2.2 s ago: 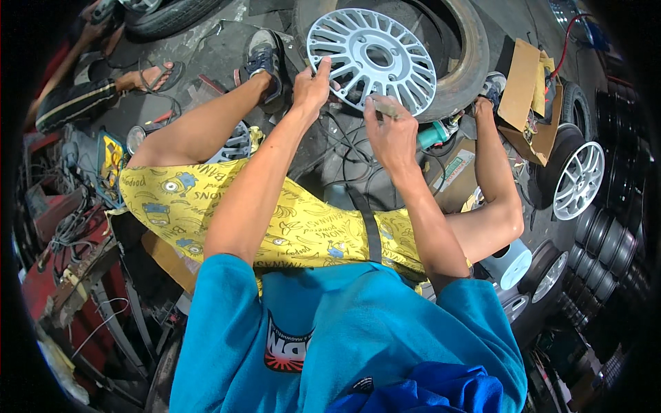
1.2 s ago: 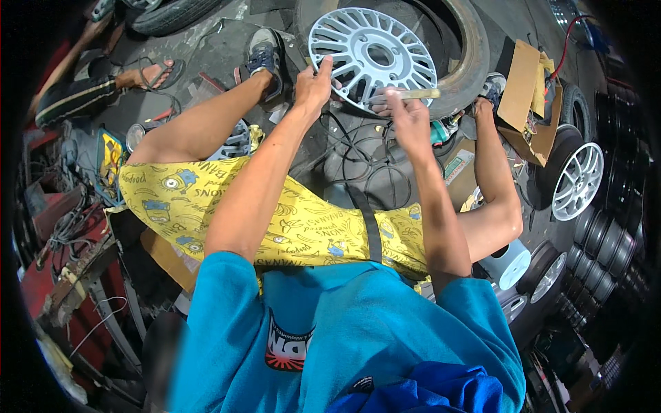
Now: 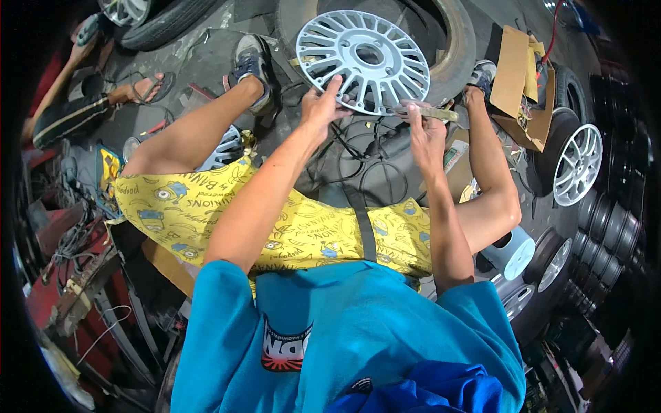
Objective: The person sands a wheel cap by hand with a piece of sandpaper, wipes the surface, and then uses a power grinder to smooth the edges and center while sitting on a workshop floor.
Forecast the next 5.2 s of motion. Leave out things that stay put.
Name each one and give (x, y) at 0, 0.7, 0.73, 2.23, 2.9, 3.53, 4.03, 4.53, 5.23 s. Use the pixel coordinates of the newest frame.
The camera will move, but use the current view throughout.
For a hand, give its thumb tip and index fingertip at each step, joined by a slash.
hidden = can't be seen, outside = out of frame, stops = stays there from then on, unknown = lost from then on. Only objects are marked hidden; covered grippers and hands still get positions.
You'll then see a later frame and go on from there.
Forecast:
small scraper tool with tape-wrapped handle: (434, 113) (423, 109) (419, 108) (414, 89) (387, 103) (369, 115) (412, 101) (395, 96) (429, 103)
left hand: (339, 76)/(338, 83) (327, 54)/(324, 70) (326, 54)/(323, 70) (329, 52)/(326, 71) (335, 65)/(332, 73) (338, 65)/(333, 77) (338, 65)/(338, 78) (337, 66)/(332, 74) (315, 50)/(313, 68)
right hand: (411, 105)/(404, 105) (402, 104)/(399, 105) (398, 104)/(397, 104) (388, 86)/(380, 90) (370, 102)/(371, 99) (367, 110)/(363, 105) (385, 97)/(380, 99) (375, 99)/(370, 97) (406, 90)/(393, 90)

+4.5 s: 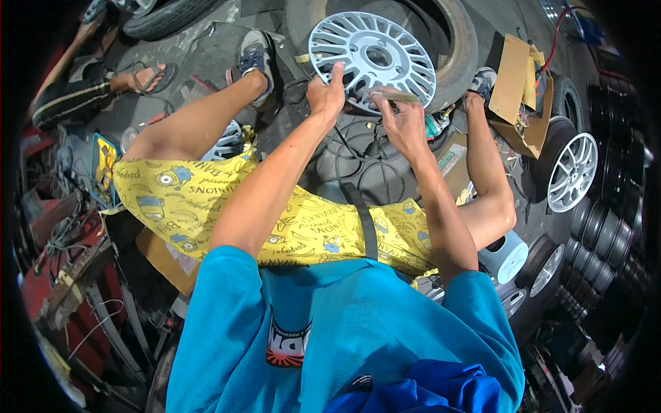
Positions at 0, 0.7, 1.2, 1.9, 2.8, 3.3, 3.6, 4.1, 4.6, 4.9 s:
small scraper tool with tape-wrapped handle: (398, 97) (430, 104) (444, 102) (419, 109) (413, 99) (407, 102) (400, 103) (403, 97) (415, 105) (394, 90)
left hand: (341, 65)/(335, 73) (319, 48)/(316, 66) (334, 75)/(340, 82) (333, 75)/(339, 67) (334, 74)/(342, 67) (334, 73)/(341, 68) (335, 74)/(344, 69) (337, 75)/(340, 68) (339, 82)/(342, 79) (328, 66)/(329, 71)
right hand: (378, 98)/(373, 96) (408, 92)/(395, 90) (423, 91)/(416, 90) (397, 104)/(395, 103) (394, 98)/(392, 95) (388, 107)/(385, 102) (384, 106)/(383, 101) (389, 101)/(388, 95) (392, 100)/(388, 99) (376, 99)/(377, 95)

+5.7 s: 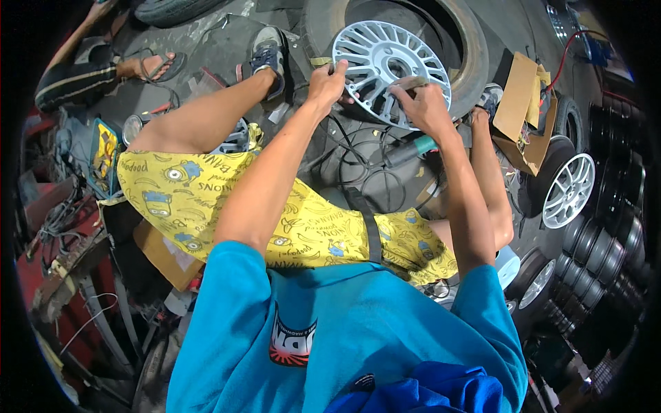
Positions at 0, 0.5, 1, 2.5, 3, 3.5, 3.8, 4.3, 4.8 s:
small scraper tool with tape-wrapped handle: (412, 83) (415, 82) (413, 86) (432, 116) (457, 122) (449, 131) (425, 125) (452, 119) (403, 117)
left hand: (347, 60)/(348, 72) (348, 59)/(351, 71) (347, 60)/(349, 70) (369, 82)/(371, 90) stops
right hand: (396, 90)/(397, 89) (400, 87)/(400, 85) (396, 91)/(397, 87) (414, 120)/(413, 116) (435, 112)/(429, 112) (428, 123)/(423, 124) (412, 124)/(412, 118) (427, 113)/(421, 113) (392, 112)/(390, 109)

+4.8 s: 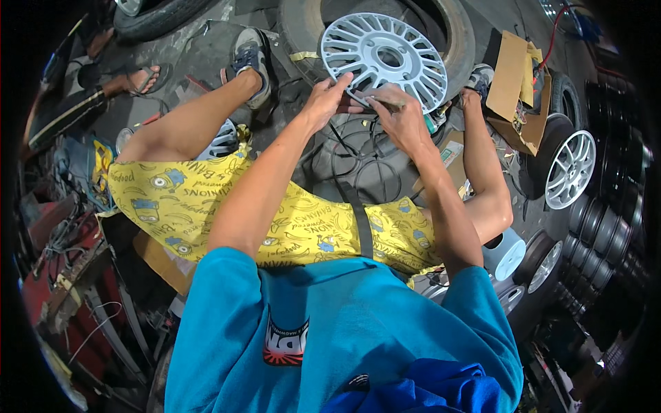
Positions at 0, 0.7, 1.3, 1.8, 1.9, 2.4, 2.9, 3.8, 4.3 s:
small scraper tool with tape-wrapped handle: (386, 104) (387, 98) (400, 95) (398, 75) (422, 76) (455, 146) (438, 146) (393, 111) (362, 91)
left hand: (350, 74)/(355, 81) (352, 75)/(351, 90) (341, 69)/(342, 86) (345, 69)/(347, 86) (345, 69)/(347, 86) (301, 53)/(316, 74) (355, 82)/(331, 76) (128, 132)/(144, 137) (153, 133)/(162, 143)
right hand: (375, 100)/(373, 97) (374, 98)/(372, 96) (379, 97)/(378, 93) (380, 95)/(385, 94) (392, 79)/(386, 86) (435, 129)/(428, 131) (418, 130)/(418, 133) (332, 182)/(339, 178) (334, 95)/(335, 111)

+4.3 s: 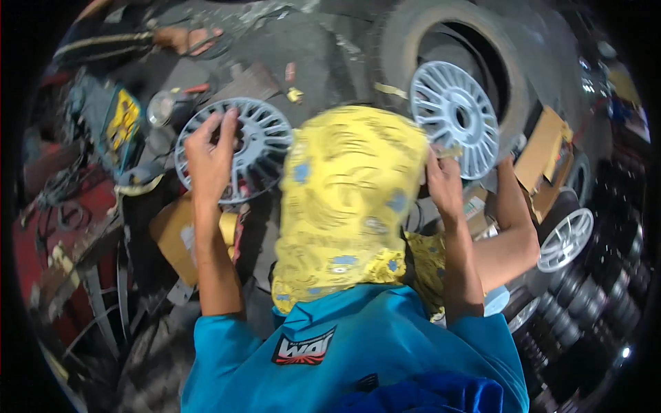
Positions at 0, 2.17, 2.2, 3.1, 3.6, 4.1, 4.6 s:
small scraper tool with tape-wrapped handle: (447, 152) (488, 370) (484, 383) (535, 386) (548, 385) (568, 318) (528, 201)
left hand: (234, 114)/(237, 128) (172, 244)/(166, 253) (175, 257)/(170, 267) (239, 204)/(232, 201) (311, 183)/(305, 172) (364, 257)/(330, 247) (340, 232)/(331, 221)
right hand: (425, 148)/(415, 158) (435, 323)/(419, 353) (429, 327)/(416, 363) (471, 400)/(466, 363) (555, 373)/(558, 363) (570, 295)/(566, 293) (521, 187)/(520, 189)

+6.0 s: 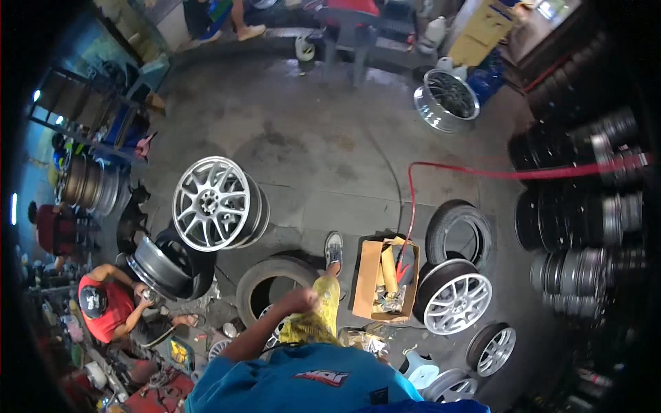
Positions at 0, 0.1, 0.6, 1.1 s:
left hand: (320, 301)/(314, 299) (319, 258)/(314, 260) (282, 187)/(279, 193) (245, 132)/(244, 142)
right hand: (376, 355)/(379, 355) (380, 338)/(382, 339) (403, 225)/(412, 233) (372, 118)/(378, 119)

